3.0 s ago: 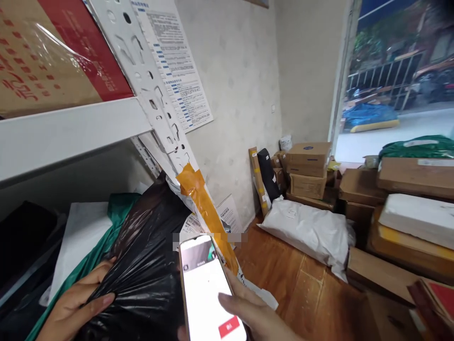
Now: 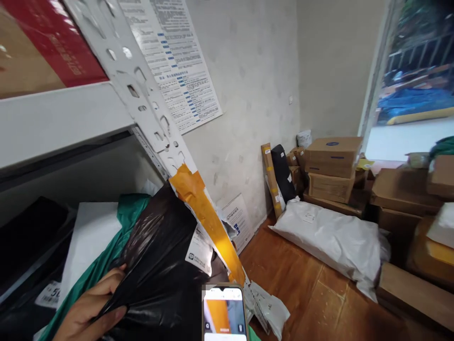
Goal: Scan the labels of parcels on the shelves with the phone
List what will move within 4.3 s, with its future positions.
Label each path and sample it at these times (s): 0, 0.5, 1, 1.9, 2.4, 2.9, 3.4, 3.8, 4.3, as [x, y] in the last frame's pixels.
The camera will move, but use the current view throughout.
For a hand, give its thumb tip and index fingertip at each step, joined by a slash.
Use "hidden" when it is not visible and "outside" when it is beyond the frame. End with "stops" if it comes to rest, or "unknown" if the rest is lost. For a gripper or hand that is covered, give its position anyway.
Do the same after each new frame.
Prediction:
smartphone: hidden hidden [217, 292] outside outside hidden hidden hidden hidden
black-brown plastic parcel: hidden [193, 258] [190, 226] [179, 258] stops
dark green plastic parcel: [113, 246] [113, 246] [144, 231] [122, 280] stops

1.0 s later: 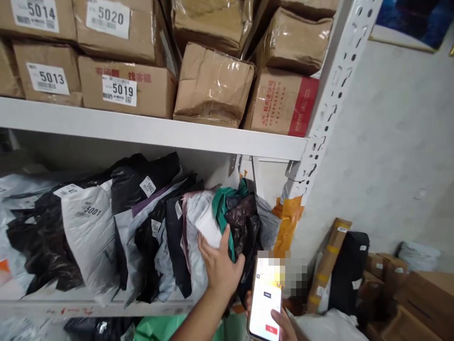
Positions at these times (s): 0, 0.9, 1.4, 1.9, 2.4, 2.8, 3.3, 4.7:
smartphone: [266, 298] outside outside hidden hidden hidden hidden outside
black-brown plastic parcel: [245, 232] [242, 249] stops
light green plastic parcel: [162, 330] outside outside outside outside outside outside outside
dark green plastic parcel: [224, 210] [219, 230] stops
left hand: [235, 255]/[225, 229] outside outside unknown
right hand: [269, 309]/[256, 296] outside outside unknown

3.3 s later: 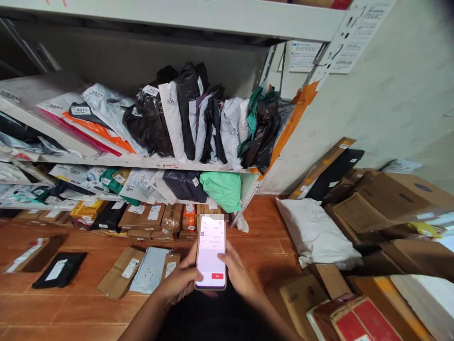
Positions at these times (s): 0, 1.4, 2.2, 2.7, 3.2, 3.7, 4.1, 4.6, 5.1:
smartphone: [211, 252] [276, 210] [263, 223] [255, 199] [256, 185] [257, 185] [257, 185] [269, 189] [275, 204]
light green plastic parcel: [222, 189] [228, 188] [221, 194] [214, 191] [212, 197] [212, 197] [212, 198] [215, 196] [215, 195]
left hand: [202, 279]/[203, 233] [220, 177]/[210, 171] [210, 193]/[205, 192] [206, 193]/[201, 193] [204, 194]/[197, 195] stops
right hand: [218, 254]/[213, 242] [284, 216]/[278, 205] [270, 223]/[263, 219] [262, 197]/[254, 195] [264, 183]/[256, 181] unknown

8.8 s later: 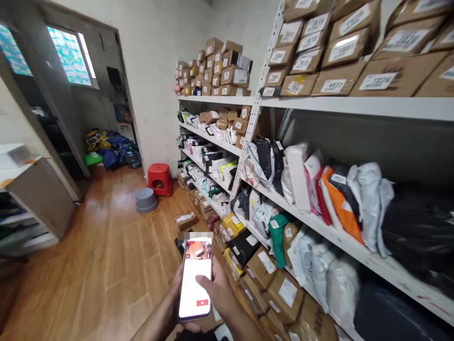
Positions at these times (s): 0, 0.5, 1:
smartphone: [196, 278] [165, 243] [130, 270]
right hand: [193, 278]/[196, 258] [163, 237]/[175, 228] [123, 280]/[138, 262]

